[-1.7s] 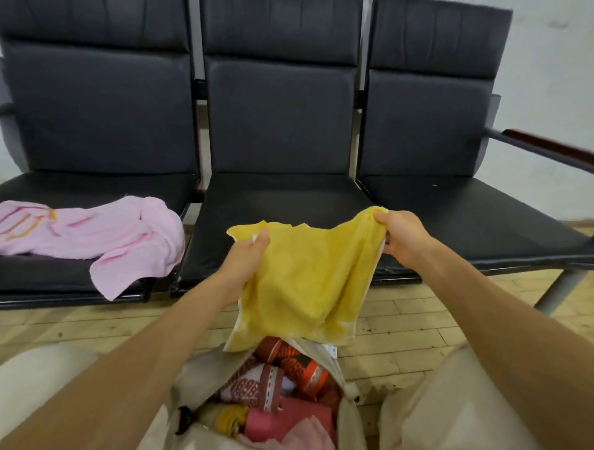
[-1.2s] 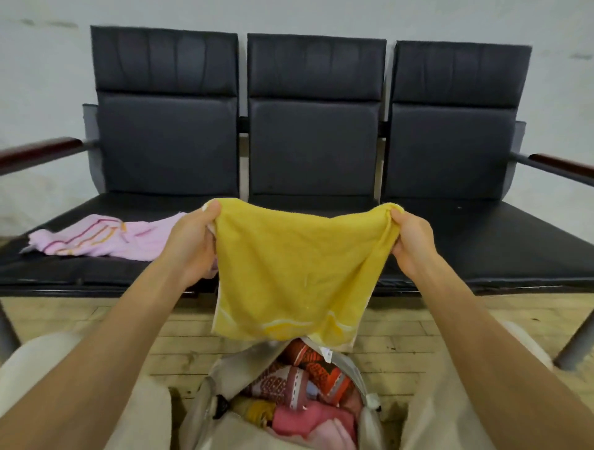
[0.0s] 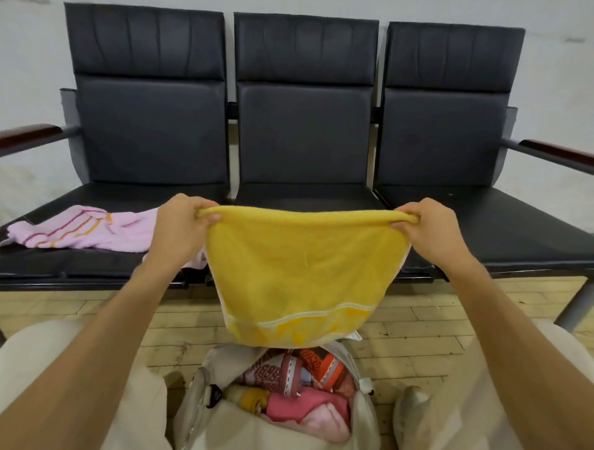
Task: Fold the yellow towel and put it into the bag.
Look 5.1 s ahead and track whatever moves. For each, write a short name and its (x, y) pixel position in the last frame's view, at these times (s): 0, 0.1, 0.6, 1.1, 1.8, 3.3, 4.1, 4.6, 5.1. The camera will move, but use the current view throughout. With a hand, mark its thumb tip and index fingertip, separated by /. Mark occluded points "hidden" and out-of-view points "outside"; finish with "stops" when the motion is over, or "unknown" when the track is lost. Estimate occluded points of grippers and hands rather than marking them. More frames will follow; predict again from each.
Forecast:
yellow towel: (303, 274) (302, 272) (318, 301) (309, 271) (318, 276) (311, 253) (297, 247) (302, 243) (299, 251)
left hand: (216, 210)/(213, 201) (216, 204)/(213, 207) (234, 198)/(245, 208) (211, 198)/(218, 204) (221, 199)/(226, 197) (258, 215)/(256, 219) (255, 242)/(260, 235) (235, 227)/(245, 227) (233, 241)/(223, 242)
right hand: (393, 219)/(392, 211) (396, 214)/(395, 211) (401, 229)/(391, 235) (415, 211)/(410, 215) (424, 199)/(421, 200) (368, 201)/(365, 207) (349, 241)/(354, 249) (377, 222)/(370, 219) (369, 242)/(373, 247)

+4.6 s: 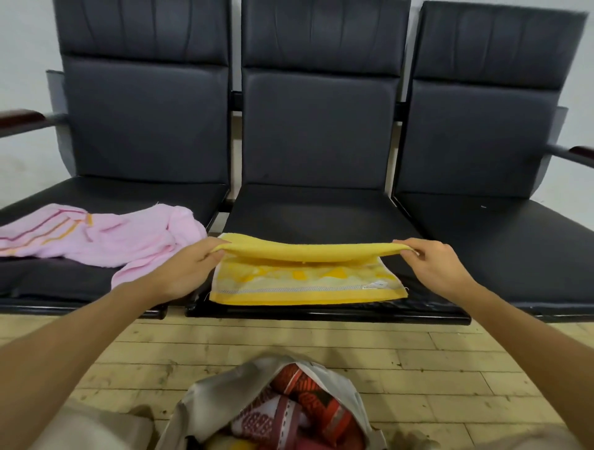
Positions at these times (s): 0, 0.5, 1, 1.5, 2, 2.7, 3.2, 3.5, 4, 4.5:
yellow towel: (308, 269) (304, 275) (299, 284) (324, 286) (341, 289) (297, 362) (337, 382) (343, 315) (342, 317) (344, 305)
left hand: (224, 247)/(237, 245) (223, 260)/(212, 258) (216, 257)/(209, 251) (326, 231)/(322, 234) (337, 263)/(340, 258) (291, 331)/(312, 249) (307, 345)/(304, 334) (302, 275)/(302, 265) (276, 246)/(287, 253) (276, 249)/(298, 229)
right hand: (404, 246)/(393, 240) (391, 268)/(395, 275) (367, 286)/(379, 275) (373, 275)/(372, 276) (351, 253)/(357, 274) (302, 315)/(294, 308) (373, 355)/(376, 344) (388, 277)/(381, 272) (381, 251)/(362, 237) (390, 266)/(374, 234)

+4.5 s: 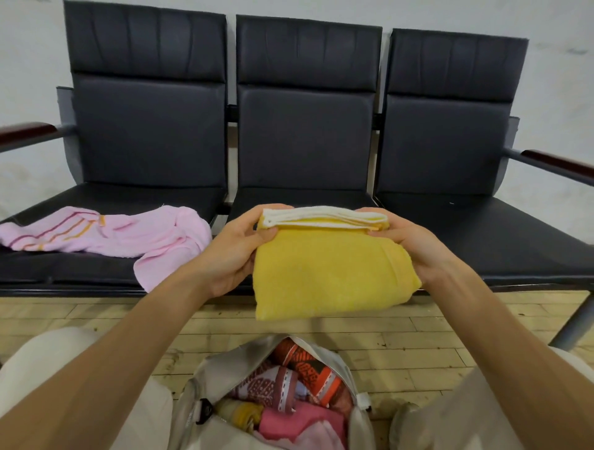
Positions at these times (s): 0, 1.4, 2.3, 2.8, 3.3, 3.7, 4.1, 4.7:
yellow towel: (329, 266) (322, 267) (317, 258) (317, 276) (315, 296) (290, 312) (292, 323) (308, 381)
left hand: (278, 225)/(293, 210) (286, 239)/(295, 232) (281, 228)/(294, 231) (290, 259)/(301, 226) (292, 307)/(309, 278) (297, 328)/(305, 320) (283, 352)/(294, 333) (274, 418)/(277, 383)
right hand: (363, 237)/(350, 214) (357, 254)/(352, 242) (349, 243)/(340, 225) (346, 282)/(329, 259) (339, 310)/(326, 283) (317, 305)/(305, 284) (312, 328)/(300, 298) (330, 393)/(325, 382)

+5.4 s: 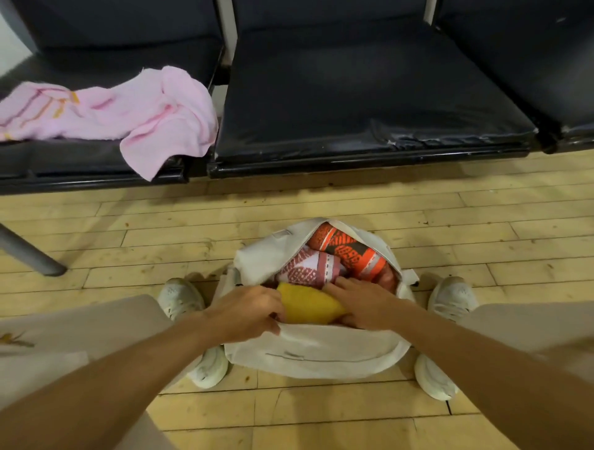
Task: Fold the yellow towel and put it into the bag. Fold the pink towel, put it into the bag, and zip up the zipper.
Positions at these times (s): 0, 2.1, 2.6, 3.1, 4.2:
yellow towel: (308, 304) (325, 307) stops
pink striped towel: (125, 113) (261, 143) (288, 169) (310, 190) (338, 216)
right hand: (336, 319)/(322, 285) (373, 98)/(390, 116) (334, 114)/(340, 140) (307, 119)/(290, 131) (393, 212)/(374, 217)

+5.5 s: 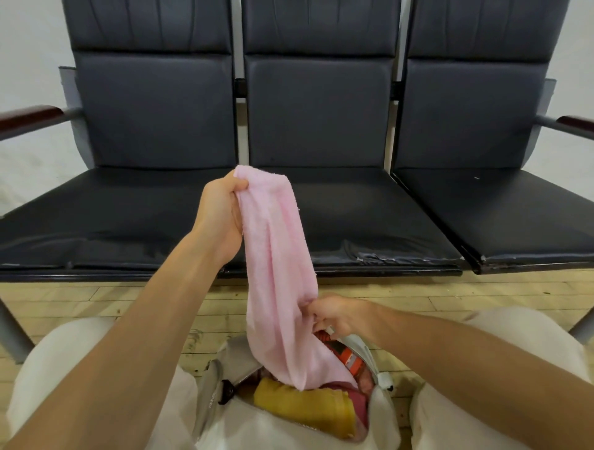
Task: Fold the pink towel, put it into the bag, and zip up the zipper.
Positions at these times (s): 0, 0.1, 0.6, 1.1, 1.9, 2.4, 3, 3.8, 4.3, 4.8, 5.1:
pink striped towel: (278, 288) (276, 288) (297, 289) (327, 291) (325, 284) (338, 229) (341, 212) (334, 238) (332, 259) (325, 262) (316, 251)
left hand: (247, 187)/(260, 178) (239, 187)/(254, 180) (212, 190)/(215, 190) (232, 200)/(226, 198) (237, 205)/(242, 196) (210, 131)/(220, 131) (194, 93)/(203, 100) (238, 147)/(242, 152) (274, 209)/(274, 214) (276, 246)/(273, 230) (271, 228)/(274, 217)
right hand: (298, 313)/(302, 313) (299, 301)/(295, 299) (394, 209)/(385, 214) (426, 205)/(418, 205) (421, 209)/(412, 208) (461, 138)/(452, 145) (509, 83)/(491, 84) (457, 135)/(445, 140) (402, 214)/(390, 216) (374, 244)/(364, 235) (364, 233)/(354, 228)

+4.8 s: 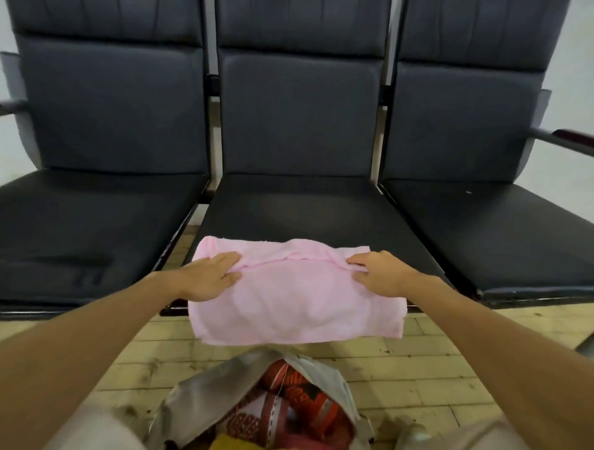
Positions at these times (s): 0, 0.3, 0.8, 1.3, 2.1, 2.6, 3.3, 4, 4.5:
pink striped towel: (297, 292) (289, 276) (296, 282) (283, 255) (287, 257) (283, 257) (260, 270) (302, 270) (300, 271)
left hand: (239, 273)/(238, 251) (236, 249)/(241, 235) (216, 229)/(230, 232) (215, 262)/(228, 253) (219, 251)/(218, 264) (220, 261)/(192, 251) (179, 212)/(180, 215) (338, 250)/(342, 266) (271, 268)/(257, 271)
right hand: (355, 273)/(344, 260) (345, 256)/(334, 249) (374, 230)/(363, 232) (356, 261)/(348, 255) (373, 257)/(385, 274) (368, 263)/(378, 266) (338, 261)/(342, 264) (351, 262)/(343, 267) (324, 251)/(328, 262)

